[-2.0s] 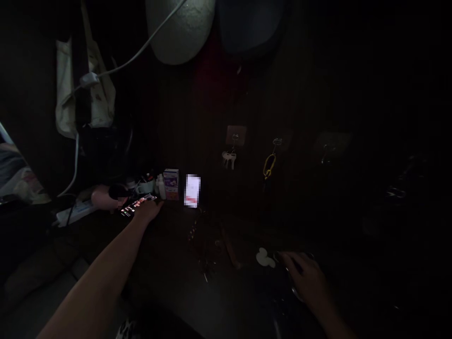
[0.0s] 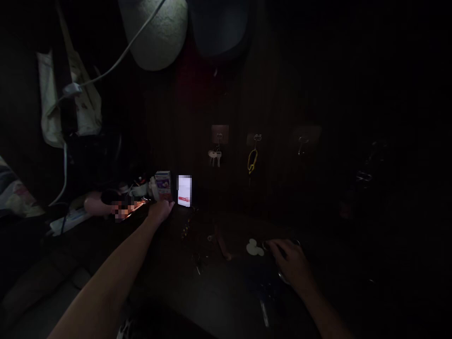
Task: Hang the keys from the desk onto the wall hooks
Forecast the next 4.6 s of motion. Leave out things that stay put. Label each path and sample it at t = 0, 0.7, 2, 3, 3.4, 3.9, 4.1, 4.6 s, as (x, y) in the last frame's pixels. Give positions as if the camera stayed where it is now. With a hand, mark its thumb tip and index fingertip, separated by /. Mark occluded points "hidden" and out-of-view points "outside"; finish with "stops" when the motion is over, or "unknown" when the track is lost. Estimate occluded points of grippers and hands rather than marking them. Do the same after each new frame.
key on a thin red cord: (198, 262) hidden hidden hidden hidden (221, 224) (234, 207) (252, 166)
left hand: (174, 202)/(169, 208) (214, 225)/(215, 229) (263, 293)/(264, 295) (218, 258)/(227, 249) (204, 253)/(206, 255) (223, 204)/(222, 216) (234, 198)/(233, 190) (256, 158)/(250, 148)
right hand: (270, 242)/(266, 245) (280, 246)/(272, 247) (316, 285)/(305, 280) stops

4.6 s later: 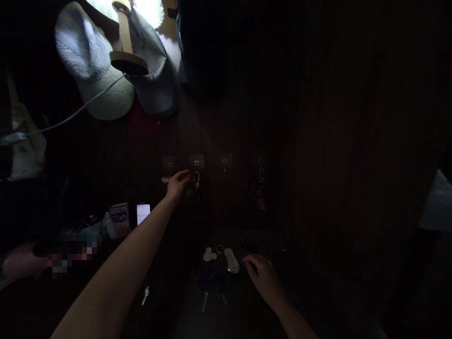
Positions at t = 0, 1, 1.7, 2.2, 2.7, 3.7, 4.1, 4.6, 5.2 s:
key with a brown strap: (189, 267) (189, 267) (189, 267) (189, 267) (189, 267) (189, 267) (189, 267) (197, 256) (195, 240)
left hand: (193, 178)/(190, 171) (198, 181)/(195, 179) (192, 209)/(193, 206) (178, 235)/(180, 231) (161, 250)/(163, 247) (166, 268)/(174, 261) (191, 252)/(193, 255) (194, 248)/(194, 250) (193, 248)/(197, 247)
right hand: (248, 263)/(241, 265) (249, 263)/(242, 265) (248, 263)/(241, 265) (247, 263)/(241, 265) (246, 263)/(241, 265) (246, 264)/(240, 265) (246, 263)/(240, 265) (253, 259)/(247, 259) (227, 255)/(221, 253)

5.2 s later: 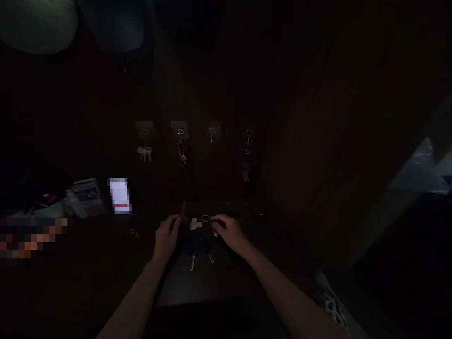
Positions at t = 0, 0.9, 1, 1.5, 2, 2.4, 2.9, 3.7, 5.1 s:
key with a brown strap: (184, 212) (184, 209) (182, 208) (179, 210) (175, 184) (172, 145) (174, 143) (180, 154) (184, 152)
left hand: (180, 219)/(183, 219) (177, 218)/(181, 217) (173, 217)/(178, 216) (169, 213)/(174, 215) (165, 212)/(171, 212) (165, 211)/(171, 213) (168, 210)/(174, 213) (172, 211)/(176, 215) (171, 213)/(176, 216)
right hand: (214, 223)/(207, 221) (186, 210)/(185, 211) (187, 209)/(186, 211) (182, 209)/(184, 208) (179, 181)/(180, 183) (175, 141)/(175, 144) (178, 138)/(176, 139) (186, 157)/(184, 154) (215, 218)/(209, 219)

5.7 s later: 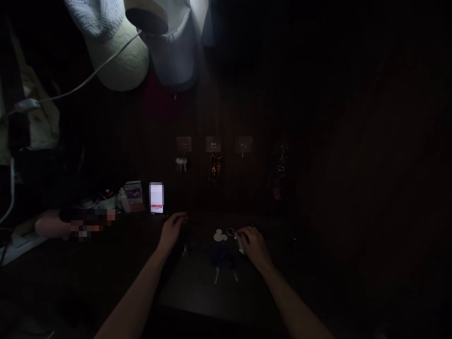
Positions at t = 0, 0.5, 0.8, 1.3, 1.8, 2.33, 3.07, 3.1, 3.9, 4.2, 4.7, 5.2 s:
key on a beaded loop: (168, 236) (170, 240) (183, 236) (208, 226) (200, 221) (210, 224) (213, 154) (213, 152) (212, 164) stops
left hand: (183, 217)/(186, 215) (172, 241)/(176, 240) (183, 227)/(186, 229) (207, 220)/(211, 224) (203, 207)/(204, 211) (200, 209)/(209, 216) (202, 153)/(200, 151) (202, 151)/(200, 149) (209, 169)/(206, 166) (204, 174)/(204, 167) (206, 191)/(206, 184) (207, 215)/(207, 208)
right hand: (243, 235)/(236, 236) (243, 235)/(235, 236) (243, 234)/(236, 234) (216, 236)/(214, 218) (218, 226)/(217, 221) (237, 210)/(236, 208) (236, 160)/(235, 157) (235, 158)/(235, 156) (218, 175)/(215, 172) (213, 177)/(209, 171) (218, 189)/(217, 179) (232, 210)/(229, 200)

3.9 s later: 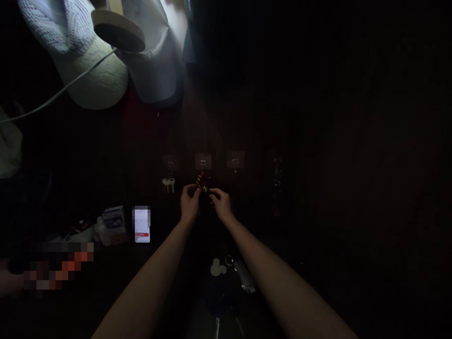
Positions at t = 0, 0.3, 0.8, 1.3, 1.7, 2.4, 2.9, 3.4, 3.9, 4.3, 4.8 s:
blue key bunch with white charms: (227, 289) (227, 289) (227, 289) (227, 289) (227, 289) (227, 289) (227, 289) (239, 283) (231, 286) (224, 288) (222, 292)
key with a black fob: (302, 267) (302, 267) (302, 267) (302, 267) (302, 267) (303, 268) (286, 271) (265, 276) (263, 279) (259, 284) (259, 285)
left hand: (199, 189)/(196, 186) (194, 195)/(194, 186) (198, 214)/(198, 206) (201, 244)/(200, 235) (201, 259)/(204, 250) (217, 282)/(220, 272) (215, 283)/(219, 273) (244, 295)/(247, 274) (231, 304)/(236, 288) (208, 273)/(210, 266) (208, 275)/(211, 268)
right hand: (210, 195)/(206, 191) (204, 198)/(200, 190) (211, 211)/(209, 199) (229, 236)/(225, 223) (251, 257)/(243, 242) (313, 273)/(305, 252) (300, 278)/(288, 252) (287, 273)/(275, 253) (286, 274)/(272, 253) (263, 278)/(251, 263) (259, 276)/(249, 267)

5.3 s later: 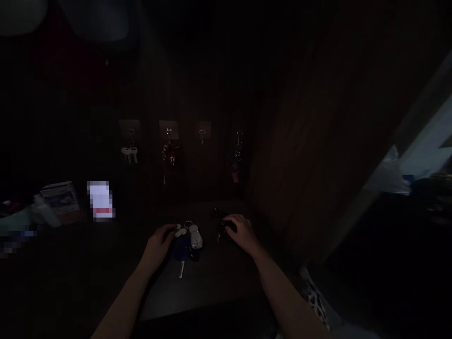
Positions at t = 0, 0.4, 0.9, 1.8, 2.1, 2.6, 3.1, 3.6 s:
key with a black fob: (221, 230) (220, 231) (227, 226) (236, 204) (223, 181) (205, 160) (199, 159) (202, 158)
left hand: (174, 231)/(177, 227) (174, 232)/(177, 229) (174, 231)/(178, 229) (153, 222)/(155, 219) (156, 224)/(158, 221) stops
right hand: (227, 227)/(221, 222) (230, 225)/(224, 224) (228, 228)/(226, 229) (235, 190)/(234, 188) (222, 165)/(222, 165) (205, 144)/(206, 143) (200, 152)/(203, 154) (208, 178)/(207, 176)

